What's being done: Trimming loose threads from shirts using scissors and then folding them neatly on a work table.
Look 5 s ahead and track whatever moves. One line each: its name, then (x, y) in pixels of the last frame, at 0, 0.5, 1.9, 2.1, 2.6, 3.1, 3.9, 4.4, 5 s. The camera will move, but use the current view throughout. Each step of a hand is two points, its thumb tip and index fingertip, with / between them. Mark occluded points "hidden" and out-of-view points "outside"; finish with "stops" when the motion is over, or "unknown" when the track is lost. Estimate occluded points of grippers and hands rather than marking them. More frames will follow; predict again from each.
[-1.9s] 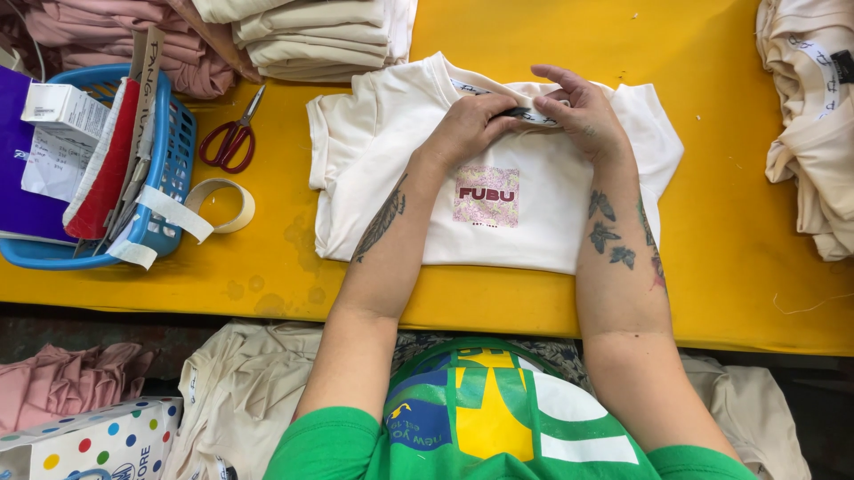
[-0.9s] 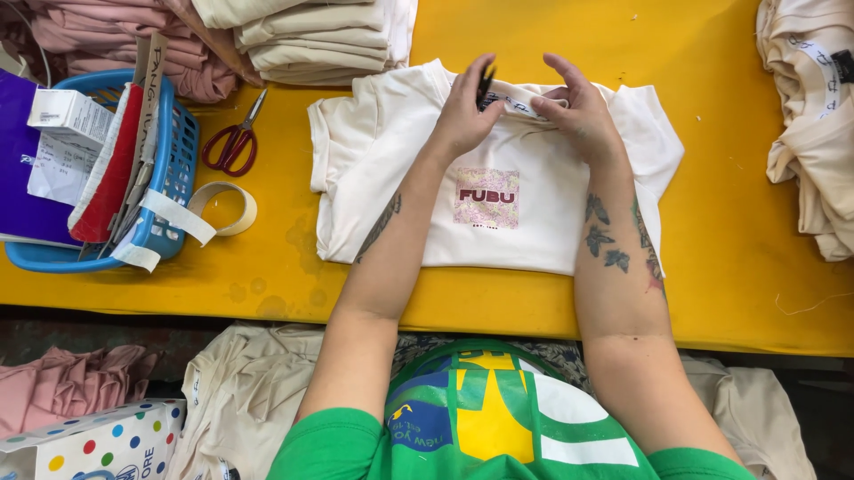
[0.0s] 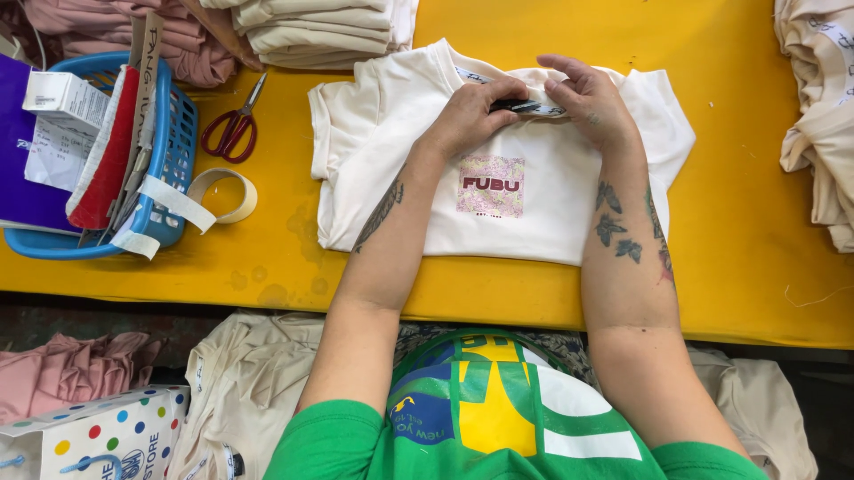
white FUBU T-shirt: (496, 157) (497, 157) (500, 158) (500, 159) (500, 158) (502, 157) (506, 143) stops
black thread snips: (508, 105) (507, 106) (535, 103) (533, 106) (531, 110) (531, 110) (533, 78) (533, 78) (528, 73)
left hand: (518, 117)/(529, 97) (518, 119)/(527, 99) (544, 114)/(551, 89) (537, 118)/(548, 94) (537, 120)/(547, 101) (535, 119)/(546, 101) (548, 88)/(551, 63) (552, 84)/(553, 60) (550, 74)/(547, 56)
right hand: (546, 82)/(536, 61) (551, 81)/(538, 61) (563, 100)/(556, 65) (560, 101)/(550, 69) (560, 98)/(546, 68) (562, 96)/(548, 66) (557, 56)/(557, 48) stops

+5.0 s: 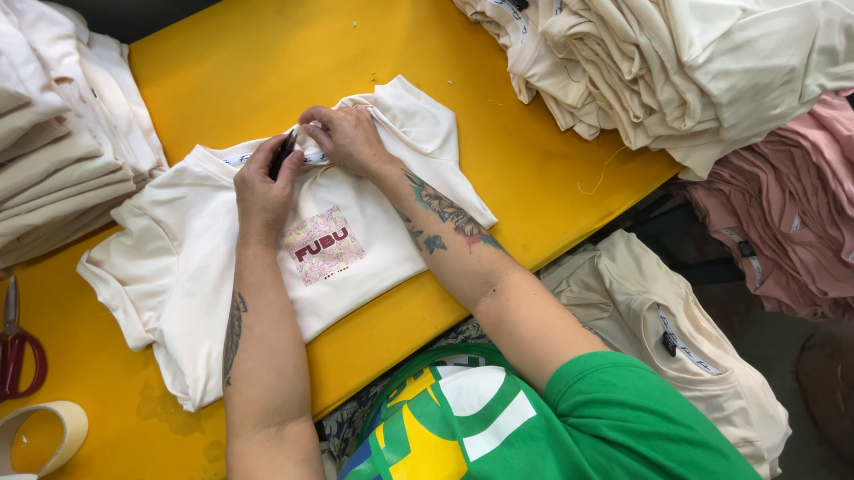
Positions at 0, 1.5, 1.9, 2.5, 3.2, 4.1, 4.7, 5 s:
white FUBU T-shirt: (312, 221) (309, 214) (308, 216) (307, 217) (311, 220) (298, 231) (307, 211) (310, 211)
black thread snips: (282, 156) (206, 162) (208, 162) (220, 161) (273, 164) hidden (196, 179) (211, 173)
left hand: (300, 148)/(289, 134) (221, 138)/(239, 129) (230, 140)/(241, 133) (245, 141)/(251, 132) (284, 150)/(290, 142) unknown
right hand: (305, 123)/(300, 118) (289, 147)/(271, 142) (279, 141)/(264, 130) (279, 143)/(264, 131) (285, 145)/(273, 132) (253, 172)/(280, 162) (262, 152)/(268, 151) (261, 147)/(264, 145)

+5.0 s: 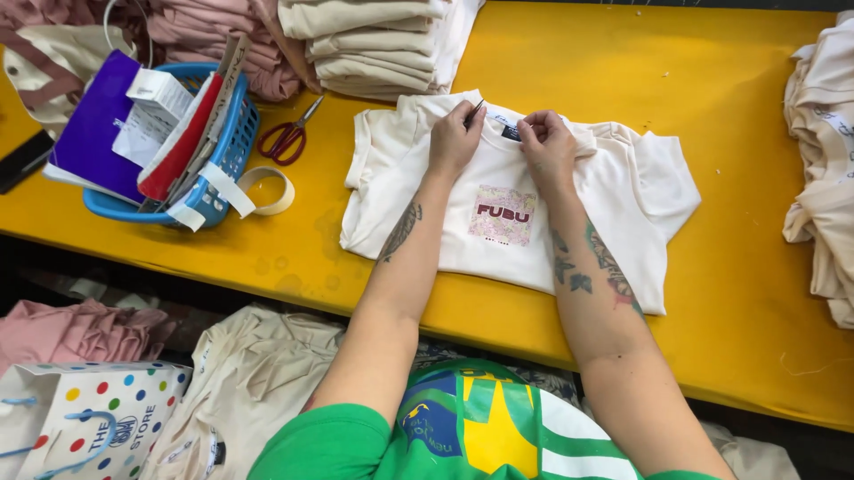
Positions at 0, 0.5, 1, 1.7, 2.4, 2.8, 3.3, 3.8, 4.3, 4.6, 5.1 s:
white FUBU T-shirt: (510, 189) (503, 199) (514, 198) (507, 211) (506, 212) (511, 207) (503, 209) (506, 207) (500, 215) stops
black thread snips: (472, 115) (480, 120) (410, 134) (376, 131) (425, 141) (428, 140) (411, 135) (416, 138) (431, 133) (430, 138) (436, 141)
left hand: (484, 108)/(475, 121) (489, 116)/(482, 124) (421, 123)/(420, 126) (401, 127)/(403, 125) (451, 148)/(444, 137) (451, 137)/(448, 121) (441, 136)/(443, 116) (440, 133)/(438, 126) (431, 144)/(434, 116) (429, 146)/(432, 115) (436, 151)/(439, 120)
right hand: (520, 120)/(522, 120) (491, 129)/(492, 131) (503, 138)/(510, 128) (440, 137)/(446, 139) (460, 136)/(465, 138) (498, 102)/(500, 109) (527, 105)/(520, 125) (470, 122)/(476, 128) (456, 131)/(460, 134) (457, 125)/(466, 131) (456, 132)/(475, 115)

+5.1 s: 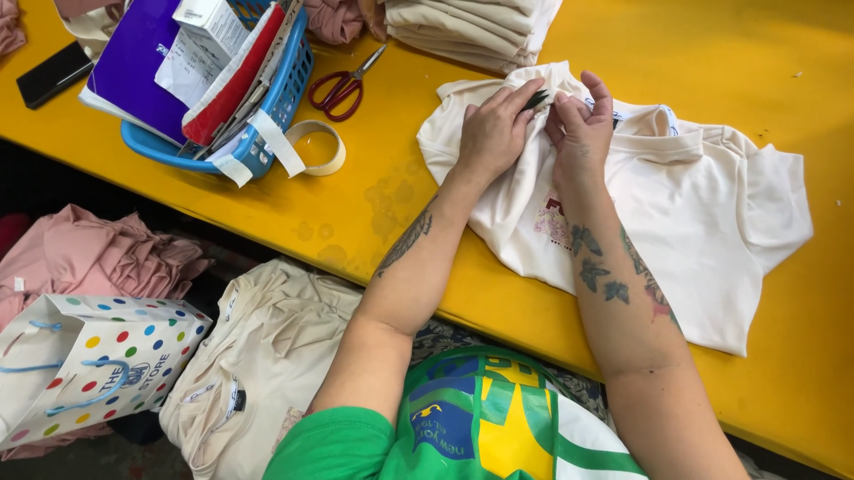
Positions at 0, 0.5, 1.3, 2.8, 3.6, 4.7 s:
white FUBU T-shirt: (594, 200) (598, 198) (600, 197) (599, 182) (609, 188) (602, 189)
black thread snips: (532, 101) (531, 99) (552, 112) (547, 93) (547, 84) (522, 76)
left hand: (529, 113)/(542, 77) (528, 112)/(539, 74) (553, 125)/(561, 91) (575, 95)/(560, 84) (585, 98)/(586, 87) (549, 69)/(550, 76)
right hand: (560, 94)/(584, 76) (554, 96)/(584, 66) (581, 88)/(624, 57) (590, 125)/(608, 129) (653, 98)/(657, 105) (678, 93)/(676, 103)

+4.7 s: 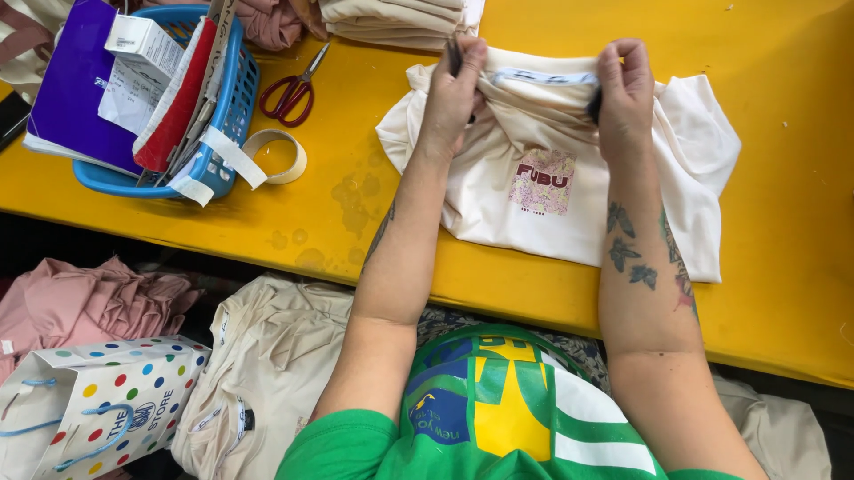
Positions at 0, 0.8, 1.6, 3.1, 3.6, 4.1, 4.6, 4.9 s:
black thread snips: (454, 59) (373, 68) (572, 94) (469, 49) (427, 57) (464, 67) (478, 67) (480, 73)
left hand: (478, 47)/(482, 54) (380, 41)/(390, 44) (572, 107)/(571, 80) (507, 59)/(473, 18) (454, 54)/(447, 52) (492, 64)/(497, 62) (511, 69)/(510, 71) (522, 77)/(519, 69)
right hand: (606, 50)/(607, 61) (614, 80)/(630, 65) (593, 92)/(593, 53) (579, 100)/(599, 71) (676, 74)/(670, 59) (576, 77)/(591, 34) (551, 80)/(552, 80) (549, 82)/(545, 82)

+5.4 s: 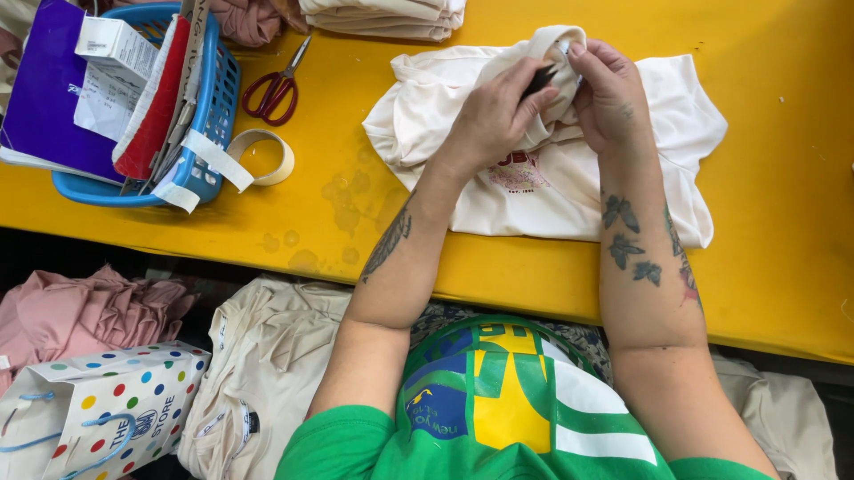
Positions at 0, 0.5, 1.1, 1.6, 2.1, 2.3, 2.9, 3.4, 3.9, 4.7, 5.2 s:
black thread snips: (539, 81) (529, 75) (533, 79) (535, 82) (533, 79) (502, 78) (508, 85) (522, 69) (540, 71) (406, 36) (436, 54)
left hand: (552, 89)/(548, 72) (540, 84)/(527, 79) (540, 88)/(528, 82) (539, 92)/(529, 85) (537, 87)/(529, 81) (535, 78)/(523, 65) (529, 79)/(530, 59) (521, 82)/(520, 17) (532, 89)/(538, 37) (422, 41)/(405, 6) (472, 61)/(464, 55)
right hand: (572, 47)/(566, 49) (557, 66)/(554, 66) (554, 71)/(546, 63) (551, 74)/(545, 69) (553, 69)/(545, 63) (549, 73)/(556, 58) (559, 71)/(557, 74) (582, 63)/(568, 80) (582, 57)/(569, 80) (647, 53)/(652, 62) (462, 104)/(472, 113)

